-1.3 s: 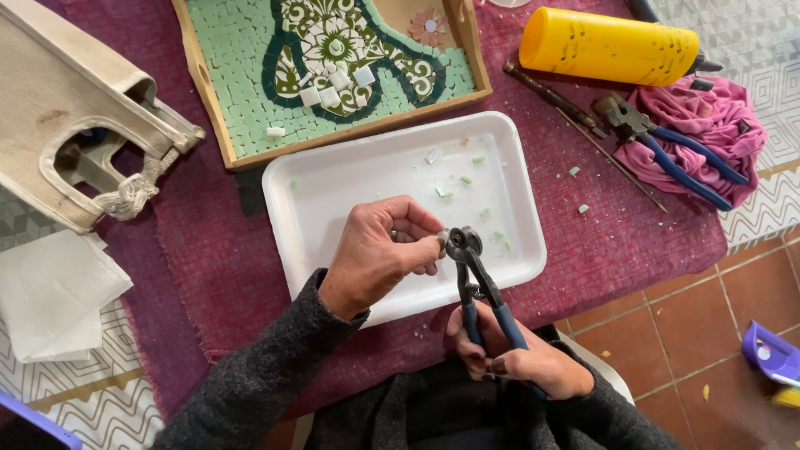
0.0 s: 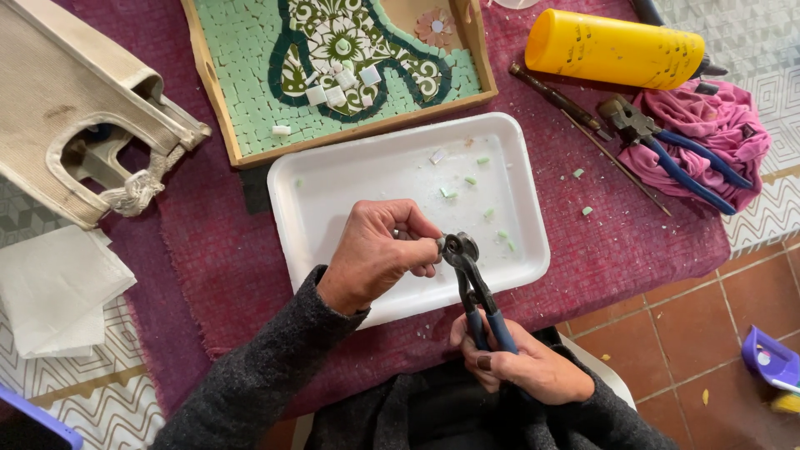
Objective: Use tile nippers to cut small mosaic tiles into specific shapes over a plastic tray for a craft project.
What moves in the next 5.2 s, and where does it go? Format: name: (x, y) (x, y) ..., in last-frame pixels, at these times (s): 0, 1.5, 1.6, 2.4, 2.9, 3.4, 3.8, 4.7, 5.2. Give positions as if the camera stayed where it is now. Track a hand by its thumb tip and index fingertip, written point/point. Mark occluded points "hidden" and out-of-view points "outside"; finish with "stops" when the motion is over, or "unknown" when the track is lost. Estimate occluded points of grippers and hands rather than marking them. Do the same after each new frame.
right hand: (483, 360)/(454, 343) (504, 363)/(457, 333) (500, 366)/(455, 342) (505, 374)/(441, 339) (505, 375)/(448, 343) (497, 370)/(457, 342) (508, 374)/(440, 332) (505, 374)/(447, 339) (505, 375)/(452, 341)

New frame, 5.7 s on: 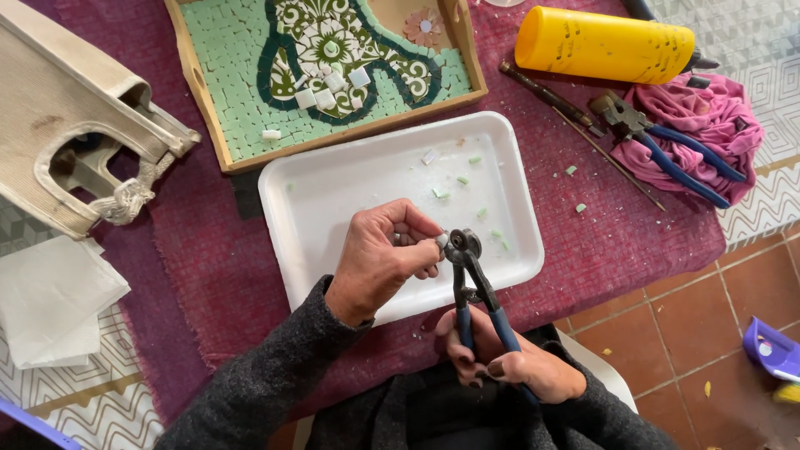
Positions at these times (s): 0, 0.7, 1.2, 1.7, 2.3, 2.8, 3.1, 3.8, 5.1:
blue-handled wheeled tile nippers: (479, 289) (476, 289) (482, 283) (505, 274) (500, 276) (501, 278) (498, 278) (497, 281) (481, 290)
left hand: (435, 251)/(437, 238) (434, 250)/(436, 240) (438, 256)/(441, 246) (442, 251)/(455, 224) (441, 231)/(447, 225) (425, 236)/(443, 225) (436, 236)/(438, 227) (447, 243)/(454, 240) (446, 255)/(444, 243)
right hand: (501, 371)/(441, 332) (498, 374)/(446, 336) (498, 365)/(456, 332) (518, 354)/(472, 323) (510, 359)/(466, 325) (511, 361)/(470, 324) (511, 363)/(471, 329) (510, 363)/(471, 332) (500, 373)/(449, 336)

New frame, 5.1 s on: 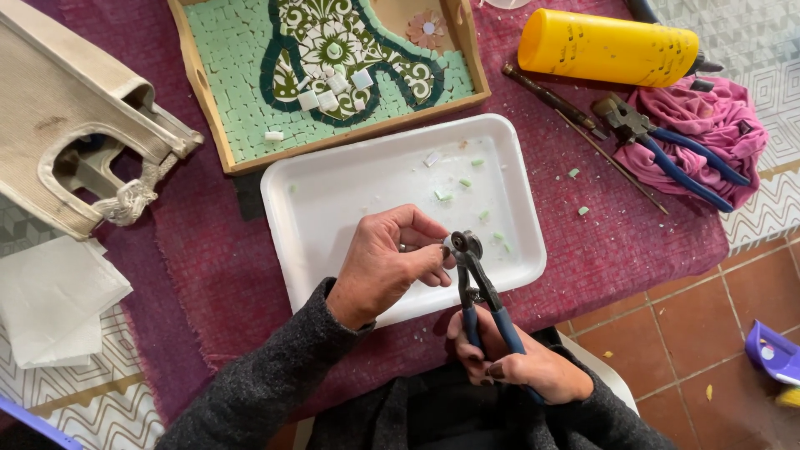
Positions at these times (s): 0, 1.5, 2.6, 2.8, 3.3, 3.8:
left hand: (447, 255)/(446, 244) (442, 254)/(445, 240) (436, 258)/(440, 215) (433, 259)/(440, 214) (436, 262)/(440, 217) (440, 251)/(456, 224)

